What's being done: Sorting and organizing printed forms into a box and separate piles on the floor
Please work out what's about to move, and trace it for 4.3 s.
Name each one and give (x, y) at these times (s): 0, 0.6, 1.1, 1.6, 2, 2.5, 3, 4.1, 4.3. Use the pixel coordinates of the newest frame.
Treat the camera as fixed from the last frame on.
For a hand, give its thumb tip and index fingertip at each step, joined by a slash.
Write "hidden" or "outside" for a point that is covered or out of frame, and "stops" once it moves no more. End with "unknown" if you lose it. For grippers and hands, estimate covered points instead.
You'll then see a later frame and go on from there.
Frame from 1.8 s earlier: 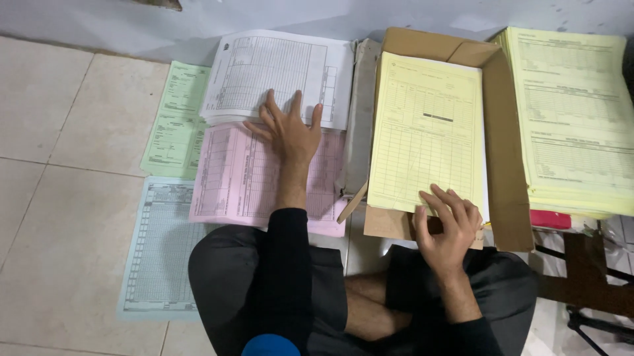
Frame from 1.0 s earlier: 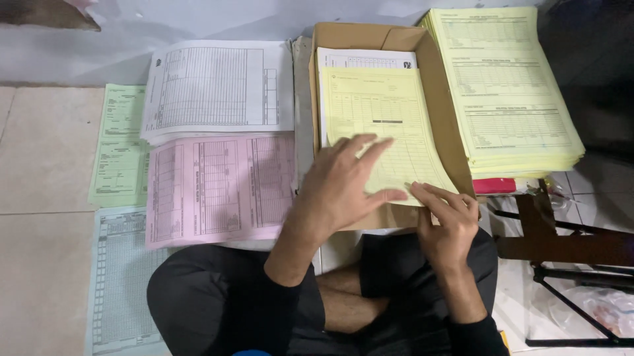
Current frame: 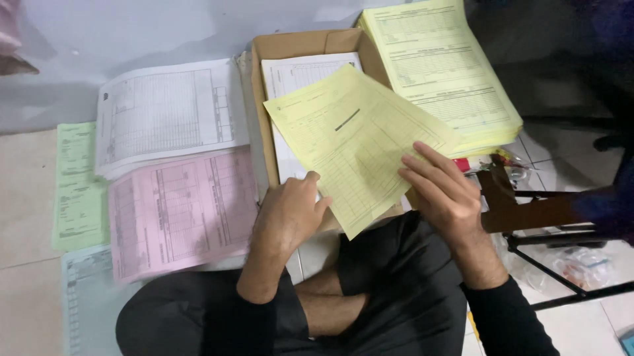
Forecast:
yellow form with black bar: (357, 143) (456, 87) (446, 69) (446, 75) stops
white form with simple table: (297, 79) (297, 79) (340, 113) (344, 122) (328, 152) (211, 129) (152, 142) (154, 123) (158, 121)
left hand: (324, 205)/(315, 187) (314, 209)/(320, 187) (307, 194)/(330, 186) (344, 182)/(363, 174) (308, 135)/(290, 120) (167, 146)/(120, 109) (169, 159)/(112, 155) (201, 132)/(159, 132) (219, 130)/(172, 128)
right hand: (413, 166)/(403, 174) (511, 138)/(513, 123) (495, 128)/(492, 114) (390, 180)/(372, 168) (394, 202)/(379, 198) (359, 209)/(354, 188) (340, 203)/(333, 197) stops

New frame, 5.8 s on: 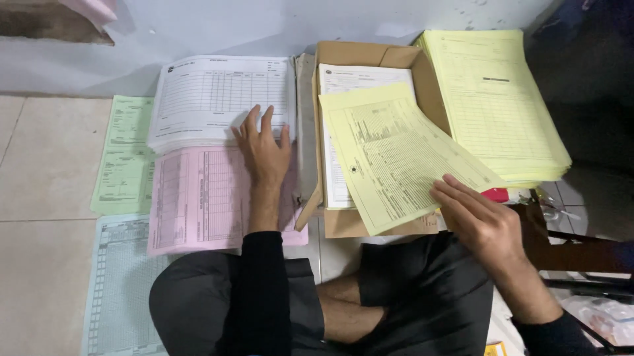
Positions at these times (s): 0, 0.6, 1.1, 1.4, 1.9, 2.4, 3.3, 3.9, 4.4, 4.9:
yellow form with round emblem: (396, 156) (528, 138) (508, 107) (497, 105) stops
white form with two sections: (365, 79) (365, 79) (365, 79) (365, 79) (380, 138) (381, 154) (242, 111) (221, 106) (226, 107) (229, 103)
left hand: (285, 127)/(272, 109) (339, 133)/(328, 109) (382, 223)/(397, 190) (376, 215)/(390, 198) (385, 199)/(392, 197) (402, 209)/(409, 201) (213, 136)/(200, 108) (240, 141)/(223, 132) (255, 137)/(228, 123) (249, 127)/(227, 114)
right hand: (446, 205)/(437, 193) (588, 206)/(588, 186) (539, 171)/(537, 150) (521, 192)/(518, 174) (448, 210)/(444, 204) (422, 224)/(420, 216) (404, 232)/(408, 212) (392, 218)/(398, 194) (390, 220)/(390, 194) (395, 213)/(382, 194)

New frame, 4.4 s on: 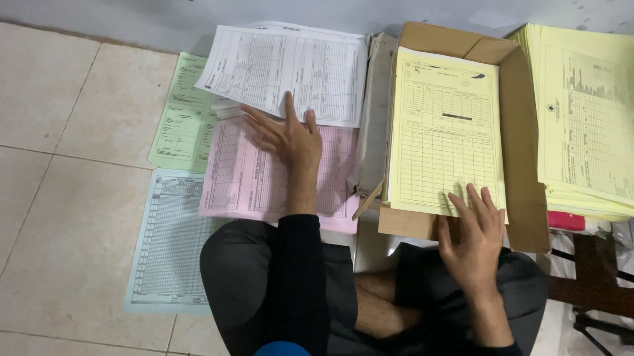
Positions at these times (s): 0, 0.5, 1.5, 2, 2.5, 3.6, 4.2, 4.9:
yellow form with black bar and ink marks: (448, 134) (448, 134) (487, 153) (478, 126) (599, 148) (573, 118) stops
left hand: (311, 112)/(286, 93) (307, 101)/(286, 84) (475, 255)/(504, 185) (449, 182)/(483, 152) (543, 213)/(590, 182) (593, 199)/(580, 159) (564, 199)/(573, 159) (429, 209)/(438, 202)
right hand: (443, 224)/(451, 197) (449, 218)/(440, 195) (528, 228)/(515, 214) (612, 210)/(631, 190) (623, 210)/(622, 184) outside outside (547, 197)/(550, 183)

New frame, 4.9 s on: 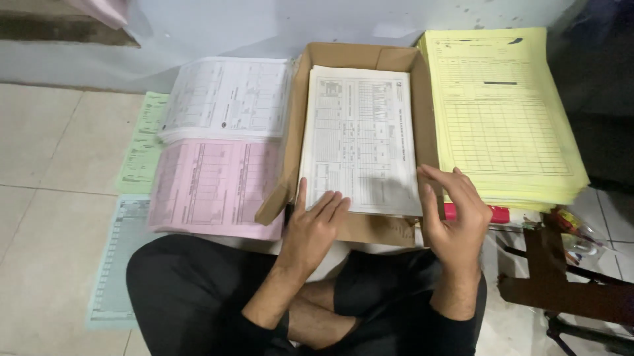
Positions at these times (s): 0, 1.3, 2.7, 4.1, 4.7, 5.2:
white form with many boxed tables: (360, 140) (307, 139) (220, 107) (232, 97) stops
left hand: (339, 208)/(347, 200) (261, 147)/(271, 116) (233, 128)/(214, 118) (252, 107)/(232, 85) (170, 104)/(172, 106) (178, 109)/(178, 113)
right hand: (425, 184)/(422, 169) (357, 223)/(356, 198) (358, 179)/(353, 178) stops

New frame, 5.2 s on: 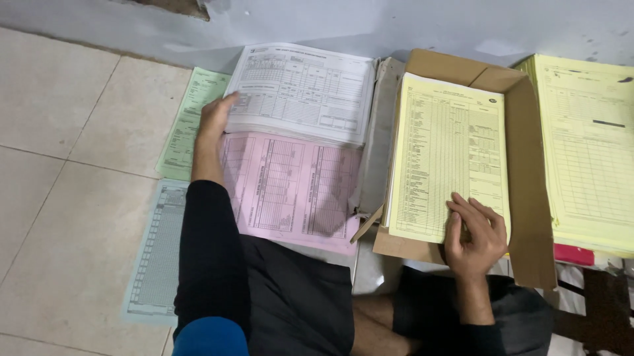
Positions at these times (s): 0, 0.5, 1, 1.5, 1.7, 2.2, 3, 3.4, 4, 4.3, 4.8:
yellow checklist form with oval logo: (449, 161) (449, 161) (449, 161) (449, 167) (462, 175) (611, 180) (626, 142) outside stops
left hand: (243, 94)/(236, 97) (269, 98)/(262, 80) (329, 141)/(335, 119) (333, 144)/(337, 118) (334, 143)/(337, 119) (338, 146)/(338, 119) (336, 148)/(337, 121) (339, 149)/(338, 120) (385, 158)/(390, 135) (373, 190)/(378, 172) (465, 331)/(486, 316)
right hand: (454, 208)/(446, 205) (440, 220)/(441, 205) (460, 246)/(459, 234) (488, 239)/(477, 238) (505, 245)/(491, 242) outside outside outside (485, 244)/(486, 217) (488, 245)/(480, 223) (495, 227)/(481, 219)

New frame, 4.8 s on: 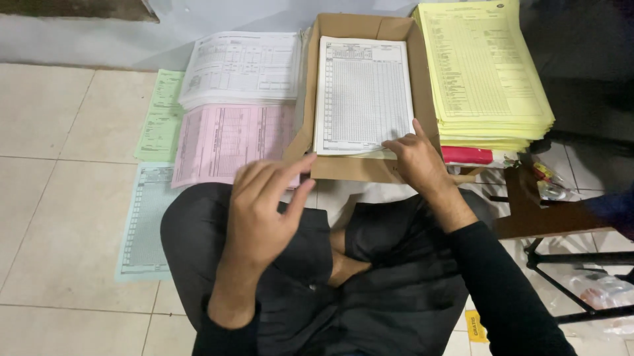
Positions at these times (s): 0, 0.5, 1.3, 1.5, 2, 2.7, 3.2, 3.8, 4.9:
white form with dense grid: (365, 96) (357, 99) (359, 89) (358, 89) (362, 101) (362, 113) (362, 148) (222, 82) (245, 80)
left hand: (310, 181)/(312, 160) (368, 293)/(375, 272) (370, 235)/(376, 217) (360, 202)/(362, 178) (343, 137)/(352, 131) (349, 143)/(314, 116) (328, 150)/(334, 117) (228, 107)/(195, 100) (254, 103)/(238, 93)
right hand: (396, 152)/(385, 148) (396, 152)/(382, 140) (395, 140)/(392, 133) (395, 133)/(390, 136) (397, 137)/(395, 142) (407, 167)/(401, 166) (402, 211)/(394, 198) (393, 174)/(388, 153) (373, 160)/(371, 147)

